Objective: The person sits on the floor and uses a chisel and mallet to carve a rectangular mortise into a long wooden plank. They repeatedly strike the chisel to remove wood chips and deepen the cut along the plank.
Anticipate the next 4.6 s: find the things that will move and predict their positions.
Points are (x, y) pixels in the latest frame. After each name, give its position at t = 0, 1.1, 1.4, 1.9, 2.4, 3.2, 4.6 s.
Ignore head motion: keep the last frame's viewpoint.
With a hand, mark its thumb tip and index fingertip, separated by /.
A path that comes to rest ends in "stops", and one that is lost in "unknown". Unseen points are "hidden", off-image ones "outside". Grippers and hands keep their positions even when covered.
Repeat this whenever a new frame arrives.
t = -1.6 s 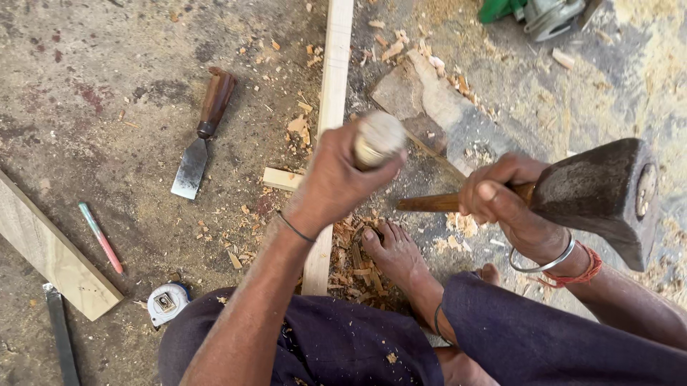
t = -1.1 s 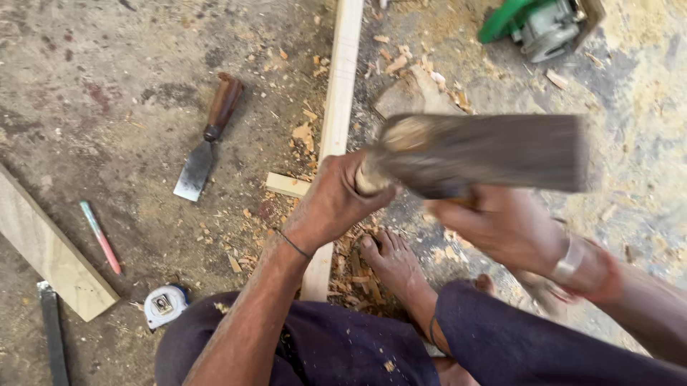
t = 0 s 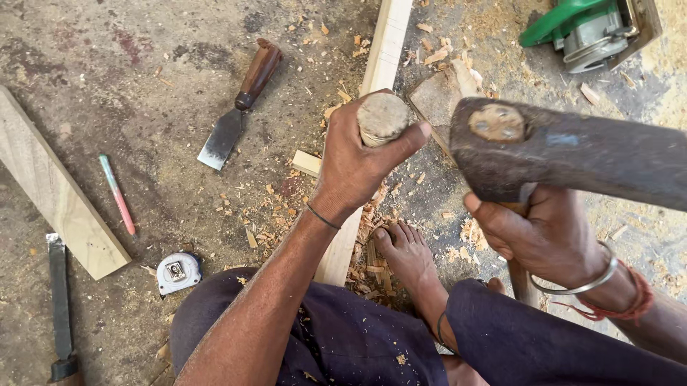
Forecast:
narrow chisel with pale round wooden handle: (379, 125) (384, 158) (365, 150) (332, 136) (395, 100) (358, 135) (358, 155)
iron adze hammer with wooden handle: (542, 159) (561, 117) (417, 173) (541, 251) (566, 236) (576, 233) (532, 144)
left hand: (424, 135)/(410, 134) (411, 169)/(400, 156) (410, 179)/(396, 150) (377, 139)/(351, 132) (401, 119)/(387, 80) (398, 143)/(386, 143) (398, 173)/(388, 148)

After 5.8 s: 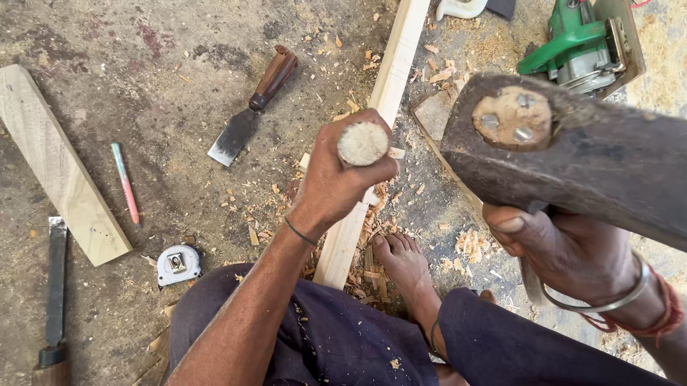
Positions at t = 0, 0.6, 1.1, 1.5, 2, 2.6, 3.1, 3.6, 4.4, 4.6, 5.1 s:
narrow chisel with pale round wooden handle: (362, 147) (355, 156) (377, 121) (394, 95) (392, 103) (420, 174) (408, 198) (411, 162) (411, 146) (406, 100) (394, 90)
iron adze hammer with wooden handle: (553, 166) (506, 124) (441, 174) (553, 205) (572, 237) (533, 261) (472, 243) (522, 230) (549, 240) (545, 241) (544, 235)
left hand: (394, 166)/(387, 155) (388, 172)/(381, 139) (406, 175)/(398, 155) (425, 105)/(416, 100) (429, 92)/(412, 95) (454, 192)/(438, 167) (430, 216)/(447, 191) (434, 176)/(432, 137) (431, 165)/(428, 131) (445, 102)/(430, 78) (423, 89)/(410, 81)
right hand: (384, 250)/(380, 237) (385, 251)/(381, 236) (385, 257)/(375, 241) (373, 250)/(368, 239) (516, 224)/(516, 241) (372, 264)/(365, 251) (375, 261)/(367, 248) (375, 256)/(369, 241) stops

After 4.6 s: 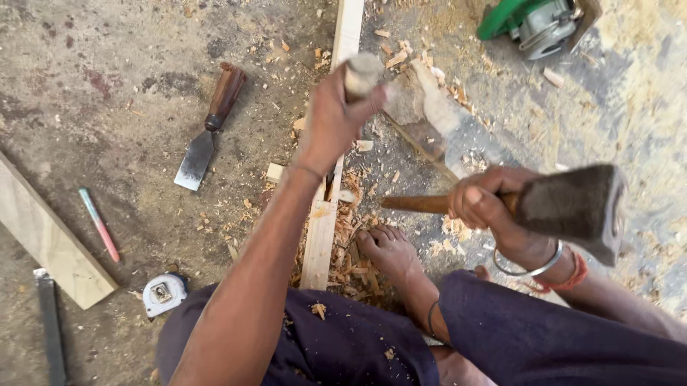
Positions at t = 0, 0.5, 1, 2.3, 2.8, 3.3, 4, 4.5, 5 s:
narrow chisel with pale round wooden handle: (356, 92) (346, 83) (341, 129) (354, 124) (347, 106) (328, 94) (364, 93) (368, 91) (355, 100)
iron adze hammer with wooden handle: (537, 206) (535, 200) (548, 220) (556, 208) (560, 213) (562, 207) (559, 197) (559, 194) (544, 178)
left hand: (393, 87)/(377, 65) (374, 77)/(362, 71) (378, 124)/(346, 107) (378, 127)/(363, 109) (372, 98)/(361, 92) (355, 79)/(344, 68) (384, 81)/(371, 64) (391, 103)/(376, 80) (381, 97)/(372, 84)
right hand: (371, 245)/(361, 233) (373, 249)/(361, 235) (370, 252)/(360, 238) (487, 196)/(495, 218) (493, 198)/(494, 222) (494, 193)/(497, 215) (502, 179)/(509, 206) (506, 181)/(514, 207) (474, 162)/(488, 192)

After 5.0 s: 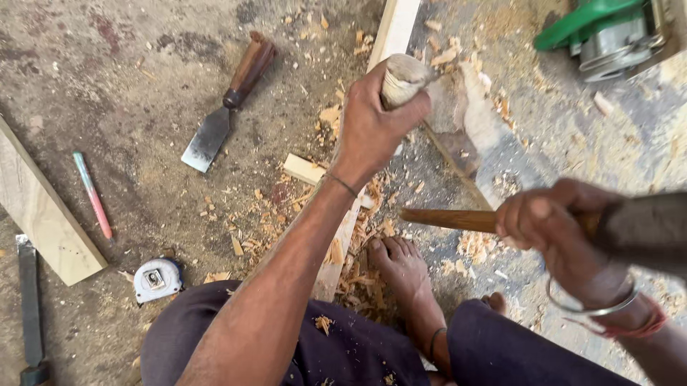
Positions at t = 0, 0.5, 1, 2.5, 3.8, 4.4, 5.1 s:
narrow chisel with pale round wooden handle: (397, 92) (392, 97) (381, 108) (395, 125) (394, 117) (396, 115) (384, 116)
iron adze hammer with wooden handle: (612, 228) (499, 93) (498, 109) (524, 152) (470, 133) (502, 136) (505, 136)
left hand: (429, 95)/(420, 77) (419, 98)/(417, 83) (413, 100)/(400, 89) (432, 134)/(412, 115) (434, 122)/(419, 118) (436, 119)/(423, 113) (418, 116)/(405, 111)
right hand: (530, 193)/(537, 228) (383, 224)/(386, 216) (385, 257)/(377, 243) (379, 259)/(368, 246) stops

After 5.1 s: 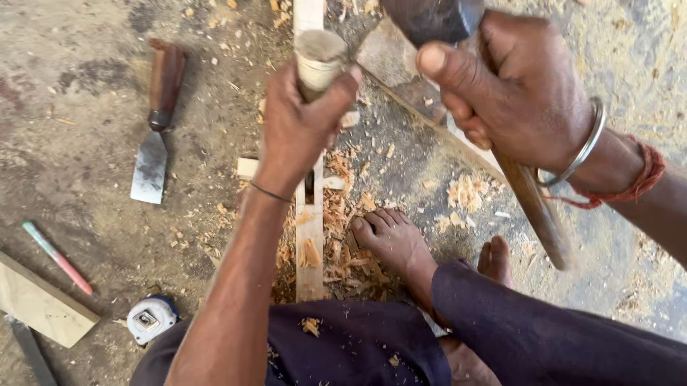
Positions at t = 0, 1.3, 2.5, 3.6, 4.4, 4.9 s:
narrow chisel with pale round wooden handle: (317, 88) (301, 63) (304, 52) (318, 70) (316, 71) (338, 63)
iron adze hammer with wooden handle: (470, 64) (516, 59) (603, 112) (620, 90) (447, 31) (458, 11)
left hand: (352, 77)/(340, 75) (327, 32)/(329, 51) (331, 45)/(330, 32) (343, 57)/(344, 48) (346, 54)/(348, 56) (362, 52)/(348, 54)
right hand: (374, 230)/(359, 220) (371, 230)/(360, 219) (382, 225)/(371, 213) stops

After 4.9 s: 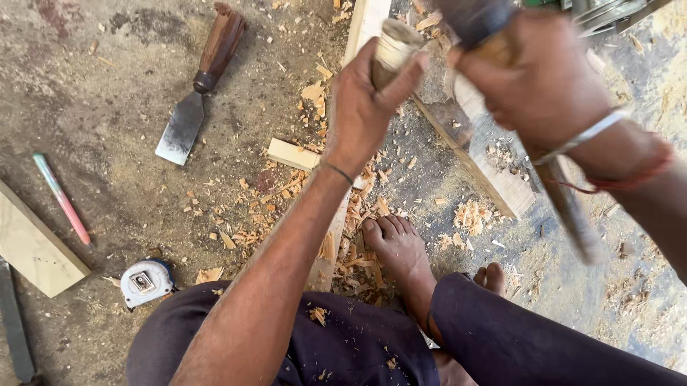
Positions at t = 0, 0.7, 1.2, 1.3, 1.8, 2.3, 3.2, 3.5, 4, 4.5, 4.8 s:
narrow chisel with pale round wooden handle: (386, 71) (369, 74) (338, 51) (348, 61) (366, 86) (355, 69) (377, 78) (371, 78) (339, 46) (369, 69) (324, 49)
iron adze hammer with wooden handle: (496, 51) (469, 60) (500, 75) (504, 75) (458, 94) (447, 96) (495, 56) (454, 94) (576, 152) (601, 151) (607, 152)
left hand: (413, 66)/(396, 65) (402, 67)/(395, 63) (371, 8)/(363, 58) (383, 31)/(375, 40) (404, 80)/(391, 85) (387, 50)/(378, 73) (415, 81)/(397, 86) (404, 72)/(389, 96) (374, 17)/(364, 40) (404, 53)/(395, 56) outside/(341, 20)

